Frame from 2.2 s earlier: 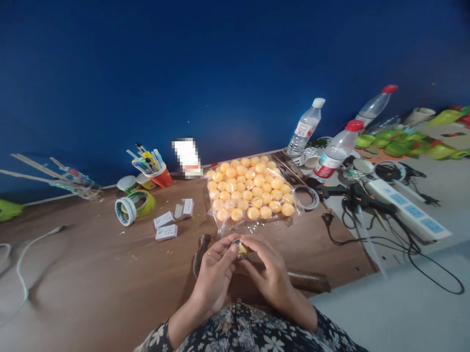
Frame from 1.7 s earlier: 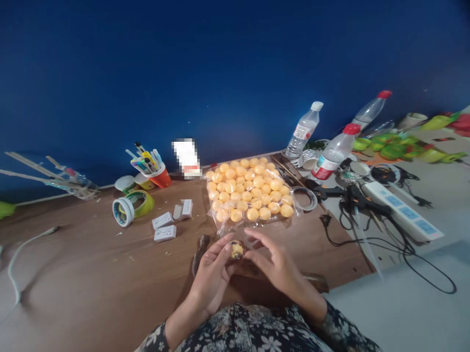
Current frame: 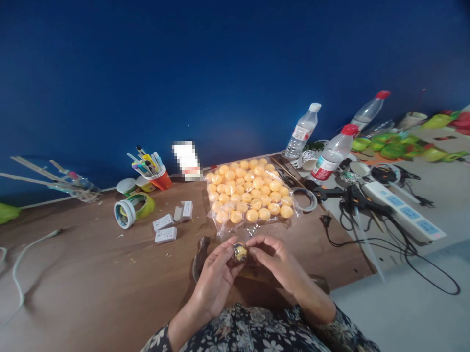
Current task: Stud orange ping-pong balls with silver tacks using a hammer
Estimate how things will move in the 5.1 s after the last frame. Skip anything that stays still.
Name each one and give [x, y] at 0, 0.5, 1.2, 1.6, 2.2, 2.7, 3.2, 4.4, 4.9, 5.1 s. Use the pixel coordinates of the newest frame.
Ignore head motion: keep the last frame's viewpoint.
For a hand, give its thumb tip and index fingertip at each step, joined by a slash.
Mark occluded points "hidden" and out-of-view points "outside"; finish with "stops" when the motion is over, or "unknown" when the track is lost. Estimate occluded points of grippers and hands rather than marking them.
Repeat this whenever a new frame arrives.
right hand: [249, 249]/[246, 249] [249, 251]/[246, 251] [252, 251]/[249, 255] [254, 252]/[244, 253] [254, 252]/[246, 254] [255, 257]/[242, 252] [256, 256]/[243, 252] [246, 262]/[242, 245] stops

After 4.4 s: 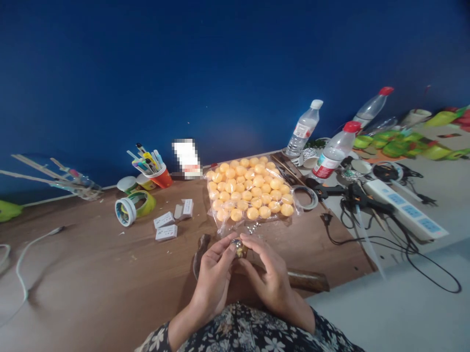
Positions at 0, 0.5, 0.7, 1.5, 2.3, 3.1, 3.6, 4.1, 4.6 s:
tack-studded orange ping-pong ball: [240, 248] [243, 249] [242, 250] [241, 253] [241, 253] [251, 241] [259, 232] [256, 232] [227, 238]
left hand: [238, 244]/[238, 235] [240, 244]/[239, 237] [239, 245]/[237, 239] [235, 245]/[241, 247] [230, 240]/[240, 241] unknown
right hand: [246, 260]/[242, 242] [247, 259]/[246, 241] [245, 260]/[244, 241] [239, 264]/[240, 241] [245, 263]/[237, 239] [251, 252]/[251, 232] [265, 229]/[255, 231] [260, 227]/[248, 234] [252, 243]/[246, 238]

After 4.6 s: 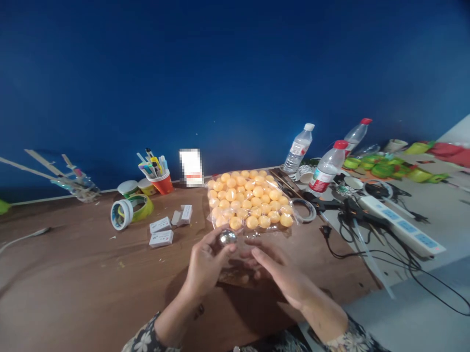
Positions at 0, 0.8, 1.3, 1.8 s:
tack-studded orange ping-pong ball: [228, 240] [228, 252] [234, 254] [238, 257]
silver tack: hidden hidden [263, 241] [253, 250]
left hand: [238, 246]/[230, 227] [235, 259]/[229, 238] [237, 258]/[234, 238] [240, 261]/[237, 245]
right hand: [253, 247]/[246, 244] [268, 235]/[263, 238] [260, 242]/[262, 240] [253, 249]/[254, 250]

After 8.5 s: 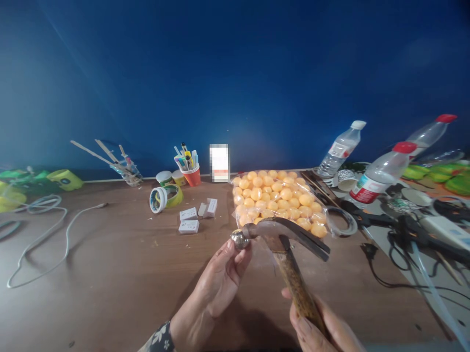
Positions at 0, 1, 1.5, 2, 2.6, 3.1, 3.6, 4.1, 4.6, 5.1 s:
tack-studded orange ping-pong ball: [240, 240] [237, 238] [239, 238] [202, 227] [242, 244] [261, 261] [265, 262] [266, 271] [267, 275] [270, 275]
wooden-handled claw hammer: hidden hidden hidden [277, 286] [260, 273] [284, 292] stops
silver tack: hidden hidden hidden hidden hidden hidden [296, 247] [279, 258] [277, 268] [281, 272]
left hand: [234, 241]/[240, 235] [237, 240]/[235, 234] [241, 242]/[234, 236] [201, 234]/[196, 218] [237, 251]/[235, 231] [259, 265]/[255, 247] [259, 264]/[259, 247] [258, 262]/[266, 256] [260, 262]/[268, 260] [263, 262]/[267, 259]

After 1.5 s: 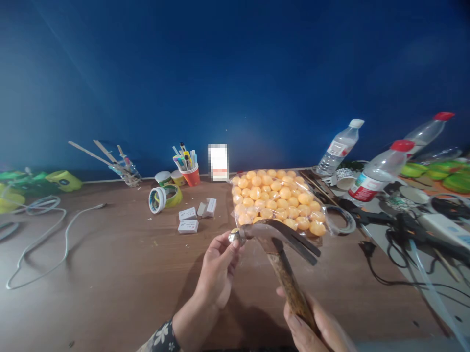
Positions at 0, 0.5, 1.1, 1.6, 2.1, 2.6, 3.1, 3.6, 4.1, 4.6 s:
tack-studded orange ping-pong ball: [236, 238] [200, 227] [240, 244] [258, 260] [262, 261] [264, 270] [265, 274] [268, 274] [270, 274] [274, 277]
wooden-handled claw hammer: hidden [275, 285] [258, 273] [281, 291] stops
silver tack: hidden hidden hidden hidden [294, 246] [277, 257] [274, 267] [278, 271] stops
left hand: [239, 242]/[232, 236] [199, 234]/[194, 218] [235, 251]/[232, 231] [257, 264]/[253, 247] [257, 264]/[257, 246] [256, 262]/[264, 255] [258, 262]/[266, 259] [260, 261]/[265, 258] [262, 261]/[267, 259] [268, 266]/[271, 264]

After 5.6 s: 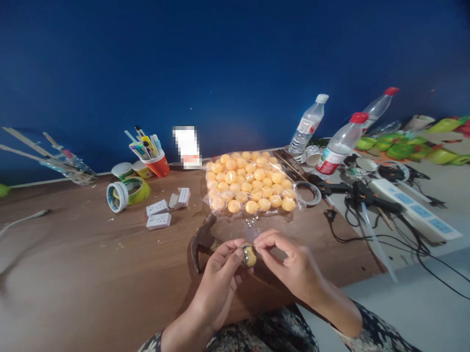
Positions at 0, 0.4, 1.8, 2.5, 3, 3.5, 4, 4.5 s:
tack-studded orange ping-pong ball: [249, 256] [251, 255] [254, 255] [251, 251] [254, 247] [256, 248] stops
silver tack: [254, 245] [256, 243] [259, 247] [260, 247] [263, 249] [265, 251] stops
left hand: [244, 249]/[246, 247] [250, 249]/[247, 245] [250, 249]/[249, 246] [249, 247]/[247, 239] [253, 249]/[251, 237] [256, 250]/[254, 238] stops
right hand: [263, 248]/[259, 254] [263, 244]/[261, 249] [263, 248]/[259, 251] [263, 248]/[261, 253] [264, 247]/[265, 255] [265, 250]/[267, 257] [267, 251]/[270, 258] [269, 250]/[271, 255]

